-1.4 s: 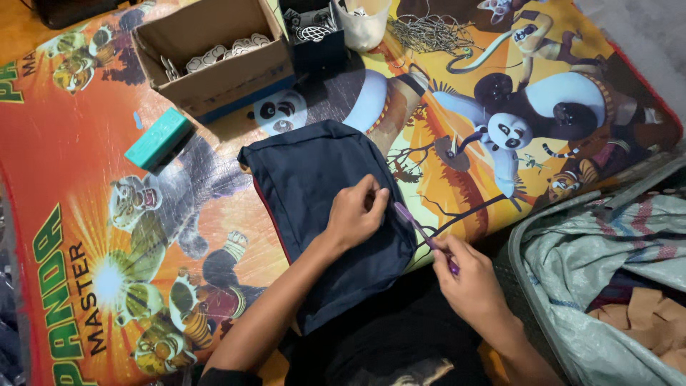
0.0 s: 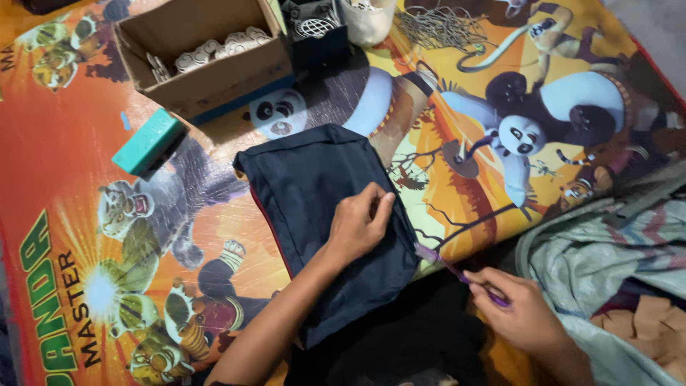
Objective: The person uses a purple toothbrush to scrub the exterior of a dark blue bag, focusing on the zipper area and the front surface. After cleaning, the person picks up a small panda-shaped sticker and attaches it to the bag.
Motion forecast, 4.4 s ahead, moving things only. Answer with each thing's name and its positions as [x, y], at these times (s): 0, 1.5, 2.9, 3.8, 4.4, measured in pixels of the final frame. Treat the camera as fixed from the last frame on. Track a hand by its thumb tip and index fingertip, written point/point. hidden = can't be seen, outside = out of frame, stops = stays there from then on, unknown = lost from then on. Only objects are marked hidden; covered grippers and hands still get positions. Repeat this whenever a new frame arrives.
purple toothbrush: [463, 277] [437, 293] [368, 138] [442, 245] [387, 237]
dark blue zippered bag: [325, 223] [324, 230] [337, 231] [330, 236] [331, 235]
left hand: [391, 198]/[383, 207] [398, 218]/[386, 237] [349, 225]/[341, 189] [350, 228]/[342, 192] [297, 222]/[302, 204]
right hand: [474, 290]/[469, 282] [444, 299]/[448, 305] [378, 147]/[371, 136] [468, 257]/[459, 244] [409, 250]/[405, 241]

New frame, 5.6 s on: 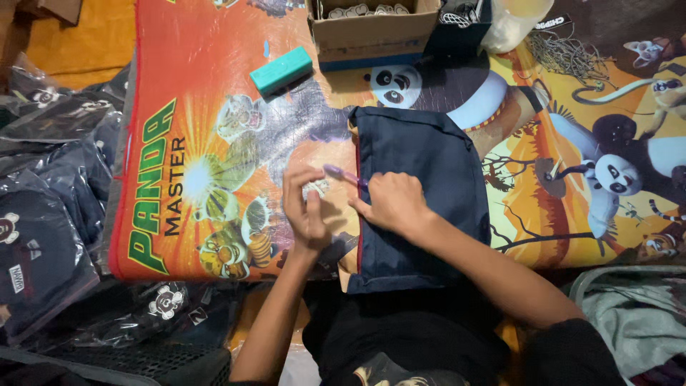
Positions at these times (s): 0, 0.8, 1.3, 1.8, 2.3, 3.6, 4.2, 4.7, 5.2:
purple toothbrush: [358, 182] [438, 140] [461, 247] [459, 227] [459, 215] [465, 101] stops
dark blue zippered bag: [418, 195] [402, 165] [397, 167] [400, 168] [399, 168] [408, 169] [400, 170] stops
left hand: [312, 192]/[324, 177] [447, 228]/[452, 216] [459, 255]/[456, 229] [459, 253]/[475, 252] [466, 254]/[472, 248] [449, 154]/[455, 145] [456, 132]/[459, 127] [403, 97]/[406, 99] [406, 97]/[409, 99]
right hand: [353, 200]/[380, 193] [441, 161]/[445, 158] [468, 270]/[482, 256] [486, 240]/[485, 230] [477, 231]/[486, 227] [475, 80]/[479, 79] outside outside [383, 30]/[395, 7]

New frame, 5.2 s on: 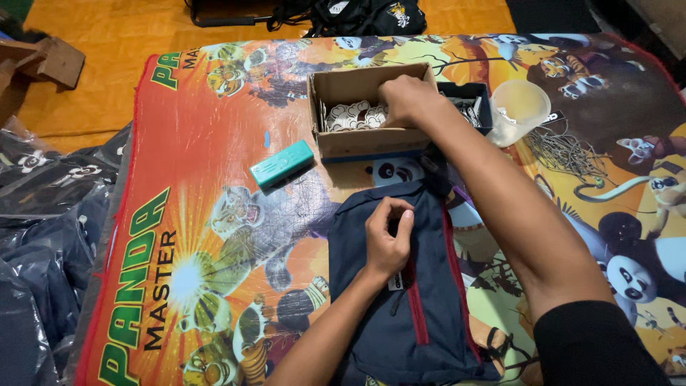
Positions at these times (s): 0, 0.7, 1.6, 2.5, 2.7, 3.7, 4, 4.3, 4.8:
panda-shaped tag: hidden [429, 117] [476, 336] [473, 344] [468, 339] [450, 340] [451, 345] stops
left hand: [408, 210]/[412, 211] [416, 220]/[414, 206] [480, 339]/[468, 322] [482, 347]/[468, 331] [470, 345]/[454, 317] [478, 350]/[473, 348] [482, 351]/[476, 350] [488, 355]/[486, 351] [481, 354]/[485, 354]
right hand: [380, 128]/[391, 106] [441, 105]/[455, 110] [509, 340]/[501, 336] [497, 349]/[494, 340] [511, 338]/[506, 334] [486, 350]/[483, 346] [496, 348]/[493, 336] [492, 346]/[498, 338] [502, 358]/[497, 361]

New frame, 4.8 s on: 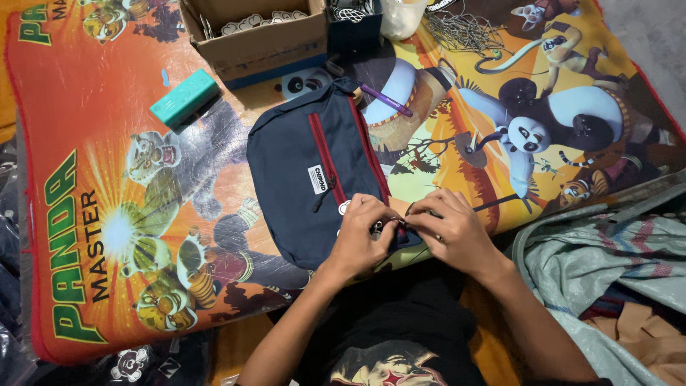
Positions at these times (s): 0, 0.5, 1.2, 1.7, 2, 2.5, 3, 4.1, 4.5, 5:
left hand: [396, 223]/[398, 221] [396, 227]/[398, 225] [397, 227]/[401, 223] [390, 221]/[395, 206] [391, 219]/[389, 217] [394, 221]/[388, 221] [390, 220]/[386, 219] [392, 220]/[391, 221] [392, 221]/[389, 221] [390, 222]/[385, 220]
right hand: [414, 221]/[409, 224] [421, 227]/[407, 228] [408, 225]/[410, 225] [405, 221]/[405, 225] [402, 215]/[398, 211] [398, 214]/[396, 212] [392, 221]/[389, 217] [403, 213]/[406, 219] [399, 216]/[398, 208] [391, 223]/[389, 217]

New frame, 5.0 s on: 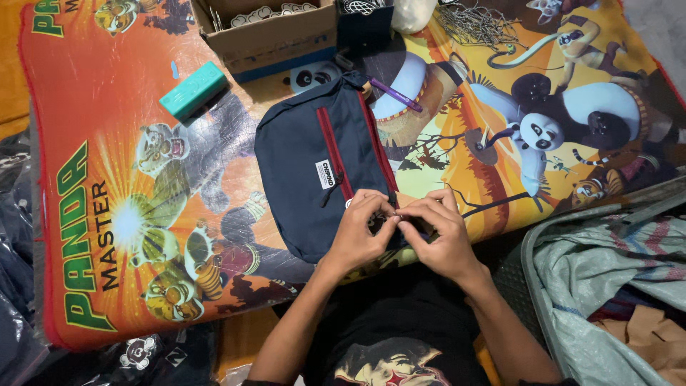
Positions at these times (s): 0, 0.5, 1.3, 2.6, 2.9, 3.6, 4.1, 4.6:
right hand: [399, 219]/[396, 214] [404, 216]/[398, 219] [402, 216]/[405, 216] [399, 213]/[402, 214] [397, 215]/[397, 216] [397, 212]/[396, 209] [401, 211]/[402, 214] [407, 218]/[410, 221]

